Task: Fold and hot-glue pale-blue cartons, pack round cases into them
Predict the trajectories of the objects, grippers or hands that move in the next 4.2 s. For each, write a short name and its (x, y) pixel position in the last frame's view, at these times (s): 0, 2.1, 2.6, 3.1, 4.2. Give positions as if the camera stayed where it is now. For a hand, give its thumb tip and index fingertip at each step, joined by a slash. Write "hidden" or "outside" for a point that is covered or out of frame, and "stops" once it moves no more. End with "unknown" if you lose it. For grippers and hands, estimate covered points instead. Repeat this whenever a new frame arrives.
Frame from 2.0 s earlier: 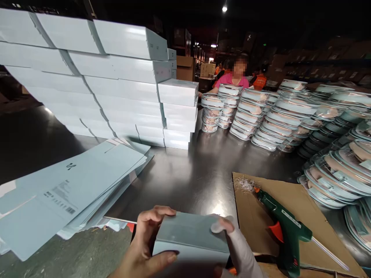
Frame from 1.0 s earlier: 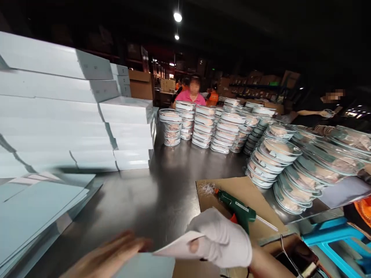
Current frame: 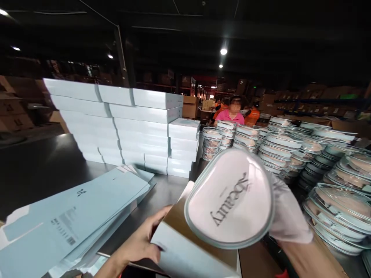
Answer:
green hot glue gun: (279, 259) hidden (276, 239) (273, 239) (268, 239)
pale-blue carton: (191, 247) (199, 231) (195, 231) (194, 232) (202, 227)
left hand: (160, 256)/(184, 209) (196, 240)/(196, 212) (183, 235)/(186, 210) (180, 247)/(188, 216) (165, 208)/(173, 195)

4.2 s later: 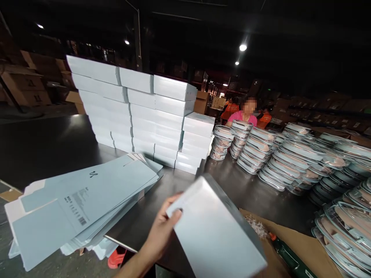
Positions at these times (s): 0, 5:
green hot glue gun: (290, 259) (300, 272)
pale-blue carton: (214, 232) (201, 115)
pale-blue carton: (84, 197) outside
left hand: (178, 205)/(184, 192) outside/(180, 261)
right hand: (222, 257)/(229, 231) outside/(288, 265)

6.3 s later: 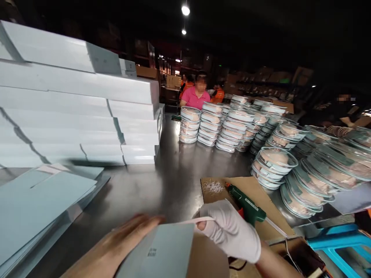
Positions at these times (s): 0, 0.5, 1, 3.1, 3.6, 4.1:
green hot glue gun: (246, 205) (246, 205) (246, 205) (185, 209) (221, 200) (239, 202)
pale-blue carton: (165, 251) (163, 236) (161, 223) (167, 208) (167, 209) (163, 208)
round clear case with pale-blue trim: (277, 158) (267, 153) hidden hidden hidden hidden
right hand: (206, 219)/(201, 225) (269, 155)/(271, 156) unknown

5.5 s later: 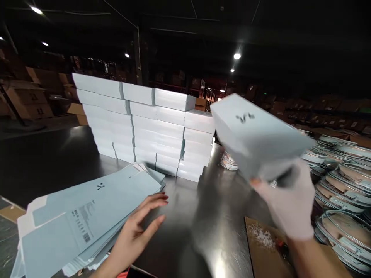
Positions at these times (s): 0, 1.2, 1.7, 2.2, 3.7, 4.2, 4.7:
green hot glue gun: (293, 261) (293, 261) (293, 261) (293, 261) hidden hidden outside
pale-blue carton: (258, 137) (204, 107) stops
pale-blue carton: (87, 208) hidden hidden (222, 239) outside outside outside
right hand: (242, 172)/(262, 154) (219, 263)/(224, 242) unknown

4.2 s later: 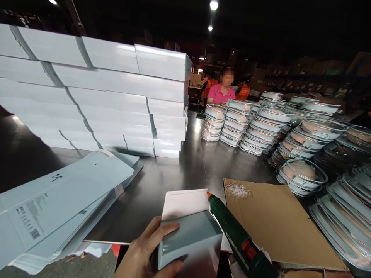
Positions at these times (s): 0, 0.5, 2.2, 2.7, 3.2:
pale-blue carton: (188, 236) (190, 249) hidden (165, 213) (195, 216)
round clear case with pale-blue trim: (304, 171) (304, 171) (314, 172) (284, 177) (210, 190)
left hand: (176, 256)/(177, 226) (165, 274)/(170, 236) unknown

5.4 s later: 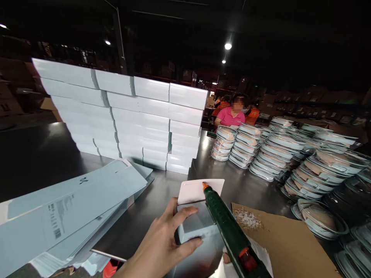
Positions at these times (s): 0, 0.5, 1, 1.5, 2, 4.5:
green hot glue gun: hidden (279, 236) (280, 252) stops
pale-blue carton: (198, 228) (195, 229) (196, 230) (193, 238) (203, 233) (202, 164)
left hand: (196, 238)/(197, 212) (182, 237)/(187, 210) (178, 253)/(187, 222) (179, 246)/(188, 238) (165, 212)/(168, 199) (96, 171)/(75, 178)

